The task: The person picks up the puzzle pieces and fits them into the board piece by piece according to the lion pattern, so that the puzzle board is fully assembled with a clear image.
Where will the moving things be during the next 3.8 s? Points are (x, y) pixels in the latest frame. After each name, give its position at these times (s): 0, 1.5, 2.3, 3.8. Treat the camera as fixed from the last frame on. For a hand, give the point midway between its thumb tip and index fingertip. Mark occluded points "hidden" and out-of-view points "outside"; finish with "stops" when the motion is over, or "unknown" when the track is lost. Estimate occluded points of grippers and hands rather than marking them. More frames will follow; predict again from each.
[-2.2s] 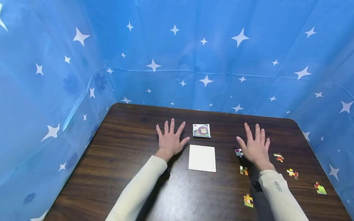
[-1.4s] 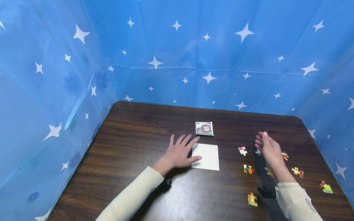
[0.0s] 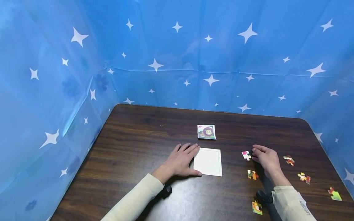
right hand: (244, 145) (239, 150) (238, 149) (242, 149)

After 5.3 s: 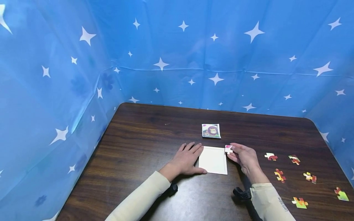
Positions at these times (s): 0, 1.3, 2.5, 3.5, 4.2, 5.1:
white puzzle piece with pink spot: (228, 149) (205, 150) stops
right hand: (225, 143) (203, 144) (208, 141) (227, 135) (268, 130) (283, 138)

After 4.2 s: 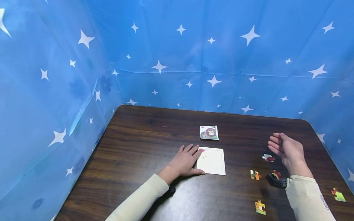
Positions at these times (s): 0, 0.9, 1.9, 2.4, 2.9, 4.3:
right hand: (265, 132) (280, 140) (266, 149) (265, 153) (261, 153) (260, 152)

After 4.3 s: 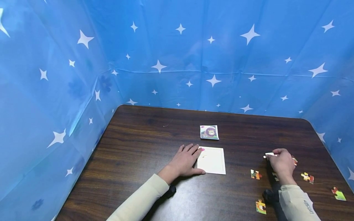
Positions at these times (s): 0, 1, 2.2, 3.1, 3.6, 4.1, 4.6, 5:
white puzzle piece with red mane arc: (270, 155) (265, 148) (238, 145) (215, 151) (211, 152) stops
right hand: (261, 151) (260, 144) (234, 139) (212, 144) (208, 145) (207, 146) (206, 145) (209, 143)

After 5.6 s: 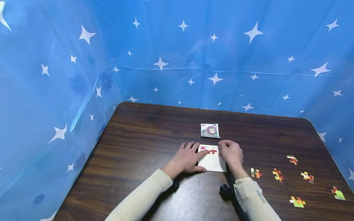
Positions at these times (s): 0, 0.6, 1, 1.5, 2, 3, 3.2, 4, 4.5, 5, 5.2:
right hand: (214, 141) (224, 136) (243, 131) (261, 134) (274, 136) (296, 141) (295, 143) (282, 149) stops

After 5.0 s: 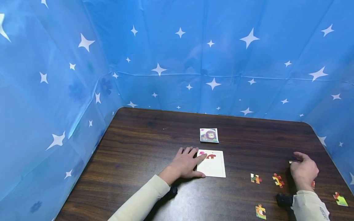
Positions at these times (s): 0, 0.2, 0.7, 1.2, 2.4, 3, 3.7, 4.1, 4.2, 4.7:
red, white and green puzzle piece: (292, 163) (292, 163) (288, 156) (275, 151) (229, 154) (220, 156) (216, 156) stops
left hand: (201, 160) (201, 160) (201, 160) (201, 161) (200, 161) (200, 161) (200, 161) (200, 160) (202, 159) (209, 163)
right hand: (284, 155) (283, 155) (280, 149) (267, 144) (224, 145) (217, 147) (214, 148) stops

